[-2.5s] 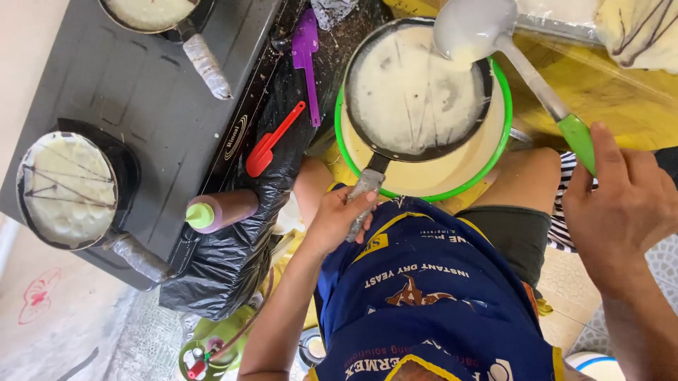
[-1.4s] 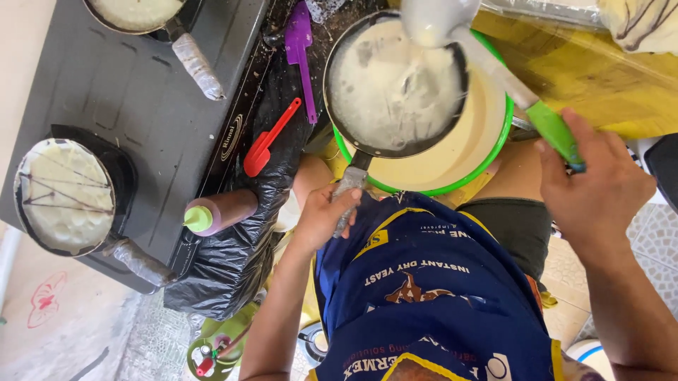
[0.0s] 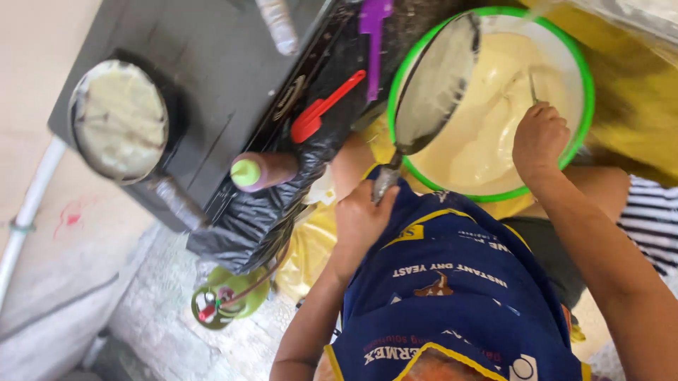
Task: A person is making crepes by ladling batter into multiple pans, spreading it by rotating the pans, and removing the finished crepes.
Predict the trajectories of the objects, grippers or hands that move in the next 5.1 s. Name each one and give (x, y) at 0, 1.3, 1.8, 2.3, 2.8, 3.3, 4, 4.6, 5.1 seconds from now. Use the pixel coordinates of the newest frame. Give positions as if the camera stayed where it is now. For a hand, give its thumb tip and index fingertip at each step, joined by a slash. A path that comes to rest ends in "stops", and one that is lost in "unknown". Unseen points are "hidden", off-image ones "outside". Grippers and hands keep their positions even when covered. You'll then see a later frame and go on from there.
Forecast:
small black frying pan with wrapped handle: (436, 85) (425, 83) (417, 87) (425, 90) (422, 92) (413, 89) (272, 87) (54, 204) (124, 123)
small black frying pan with wrapped handle: (120, 122) (120, 122) (120, 122) (120, 122) (120, 122) (120, 122) (120, 122) (136, 72) (450, 44)
metal ladle with green handle: (533, 90) (496, 141) (505, 88) (546, 143) (518, 183) (524, 181) (539, 183) stops
thin crepe with chocolate lines: (121, 122) (121, 122) (121, 122) (121, 122) (121, 122) (121, 122) (121, 122) (128, 76) (445, 45)
left hand: (394, 189)/(374, 198) (394, 184)/(374, 202) (388, 187)/(374, 204) (393, 189)/(378, 205) (392, 190)/(381, 210) (387, 187)/(379, 207) (258, 245)/(284, 238) (137, 265)/(158, 268) (156, 200)/(185, 196)
right hand: (536, 122)/(551, 103) (527, 179)/(514, 158) (523, 125)/(518, 107) (554, 189)/(556, 164) (530, 199)/(511, 169) (568, 207)/(573, 193) (350, 217)/(341, 203) (176, 158)/(179, 157) (522, 169)/(477, 138)

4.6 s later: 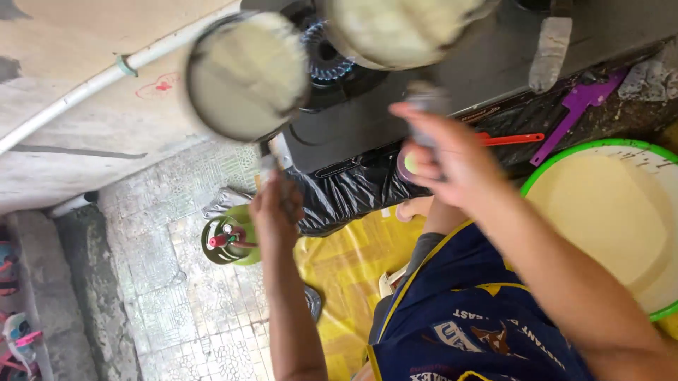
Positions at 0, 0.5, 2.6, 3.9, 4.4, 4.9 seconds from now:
small black frying pan with wrapped handle: (248, 76) (330, 44) (322, 50) stops
small black frying pan with wrapped handle: (408, 16) outside hidden (580, 194) (668, 259) (650, 139)
chocolate sauce squeeze bottle with green cap: (411, 163) (411, 163) (411, 163) outside outside outside
thin crepe with chocolate lines: (408, 16) outside outside stops
left hand: (274, 173)/(285, 187) (314, 127)/(333, 138) outside (502, 268)/(477, 279) (563, 306)/(532, 310) (569, 252)/(550, 263)
right hand: (411, 113)/(395, 110) outside outside (622, 306)/outside outside outside

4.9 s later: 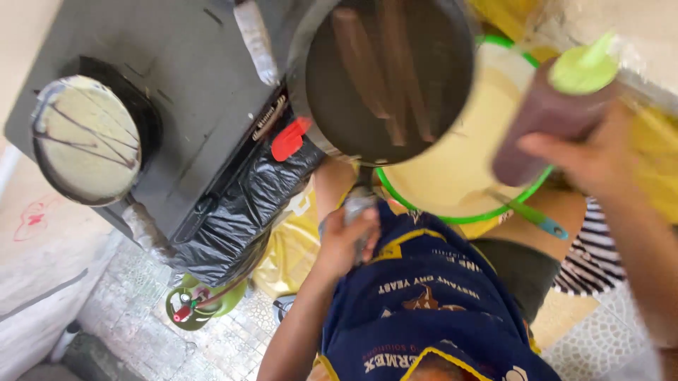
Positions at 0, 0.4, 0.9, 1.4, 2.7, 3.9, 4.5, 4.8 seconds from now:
small black frying pan with wrapped handle: (383, 74) (18, 86) (302, 127) (430, 154) (441, 104) (525, 161) (515, 157) (519, 160)
metal ladle with green handle: (519, 208) (519, 208) (519, 208) (541, 174) (549, 162) (598, 159) (588, 173) (606, 157)
chocolate sauce squeeze bottle with green cap: (551, 116) (275, 177) (252, 180) stops
left hand: (375, 211)/(371, 225) (219, 273)/(250, 267) (333, 262)/(336, 295) (397, 226)/(383, 245) (416, 209)/(420, 222) (450, 246)/(438, 259) (445, 243)/(432, 258) (444, 244)/(432, 261)
right hand: (528, 142)/(548, 96) (267, 198)/(264, 157) (421, 172)/(416, 148) (571, 181)/(583, 195) (619, 230)/(638, 194) (639, 244)/(660, 199) (636, 249)/(655, 217) (650, 243)/outside

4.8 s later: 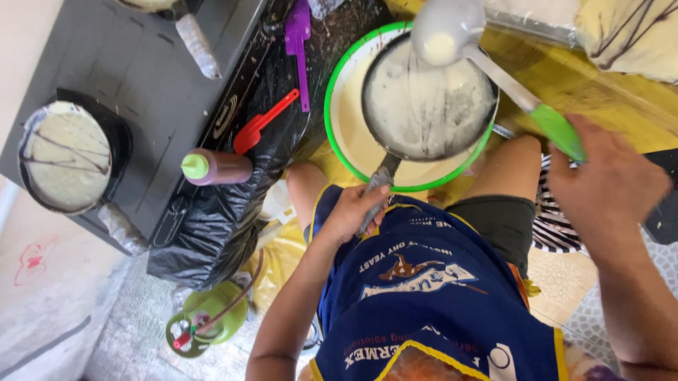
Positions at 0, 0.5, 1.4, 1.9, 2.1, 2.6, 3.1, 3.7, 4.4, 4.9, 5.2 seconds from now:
small black frying pan with wrapped handle: (430, 96) (410, 93) (401, 94) (427, 106) (430, 105) (389, 94) (342, 51) outside outside stops
small black frying pan with wrapped handle: (146, 4) (146, 4) (146, 4) (146, 4) outside outside outside outside outside outside outside
metal ladle with green handle: (498, 76) (519, 89) (466, 149) (463, 161) (460, 168) (465, 174) stops
thin crepe with chocolate lines: (146, 3) (146, 3) (146, 3) (146, 3) outside outside outside outside (638, 16) stops
left hand: (386, 187)/(383, 208) (369, 175)/(371, 195) (359, 183)/(338, 195) (370, 176)/(345, 187) (366, 175)/(344, 186) (365, 174)/(353, 184) (342, 147)/(347, 167) (204, 6)/(230, 23) (218, 76)/(261, 93) (321, 141)/(338, 133) (483, 106)/(449, 59)
right hand: (558, 143)/(575, 112) (575, 160)/(596, 133) (498, 181)/(503, 162) (488, 181)/(485, 176) (474, 179)/(470, 172) (434, 141)/(437, 124) (165, 11)/(168, 26) (485, 80)/(447, 67) outside outside (497, 62)/(474, 85)

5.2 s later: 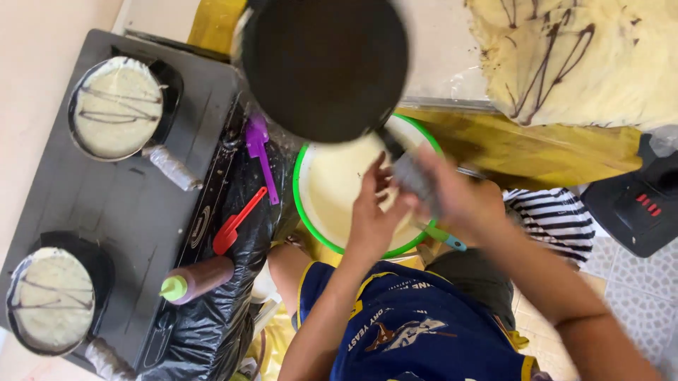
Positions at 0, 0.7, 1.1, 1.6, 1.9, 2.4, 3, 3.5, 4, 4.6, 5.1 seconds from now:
small black frying pan with wrapped handle: (323, 64) outside (212, 261) (354, 226) (351, 225) (59, 336) (235, 227) (507, 209) (340, 202) (322, 201) (333, 202)
metal ladle with green handle: (436, 233) (436, 233) (436, 233) (436, 233) (436, 233) hidden hidden hidden (430, 227) (452, 186) (398, 197)
chocolate sauce squeeze bottle with green cap: (198, 278) (194, 278) (298, 214) (441, 248) (473, 249) (244, 232) (184, 295) stops
left hand: (416, 195)/(381, 155) outside (278, 331)/(277, 347) (367, 295)/(363, 305) (366, 296)/(360, 305) outside (295, 329)/(291, 342) (450, 293)/(430, 298) (357, 288)/(348, 299) (326, 270)/(310, 292) (326, 250)/(328, 270)
right hand: (419, 156)/(408, 173) (197, 304)/(187, 264) (293, 238)/(285, 174) (422, 274)/(430, 236) (439, 271)/(469, 229) (243, 257)/(240, 220) (343, 171)/(337, 164) (553, 256)/(596, 231) (428, 231)/(446, 205) (507, 203)/(506, 185) (467, 220)/(457, 199)

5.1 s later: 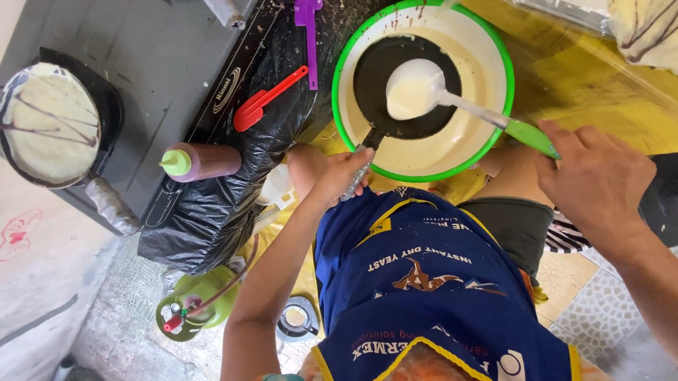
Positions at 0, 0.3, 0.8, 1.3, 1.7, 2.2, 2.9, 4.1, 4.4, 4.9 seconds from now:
small black frying pan with wrapped handle: (50, 125) (50, 125) (50, 125) (50, 125) (50, 125) (50, 125) (50, 125) (50, 125) (50, 125) (25, 117)
small black frying pan with wrapped handle: (407, 87) (375, 68) (387, 46) (446, 98) (459, 80) (444, 83) (440, 93) (411, 93) (380, 92) (276, 65)
metal ladle with green handle: (471, 108) (482, 66) (481, 87) (496, 92) (547, 70) (552, 73) (544, 76) (463, 164) (425, 192) (425, 192)
left hand: (372, 149)/(366, 173) (354, 141)/(353, 166) (398, 158)/(393, 169) (418, 162)/(401, 182) (413, 179)/(395, 193) (402, 175)/(387, 189) (402, 178)/(389, 186) (329, 154)/(333, 168) (335, 169)/(331, 170) (264, 187)/(267, 196)
right hand: (546, 149)/(546, 121) (562, 122)/(558, 86) (575, 142)/(565, 111) (555, 147)/(562, 115) (588, 144)/(604, 112) (587, 146)/(602, 122) (580, 142)/(596, 118) (471, 183)/(480, 155) (291, 217)/(274, 205) (33, 210)/(62, 208)

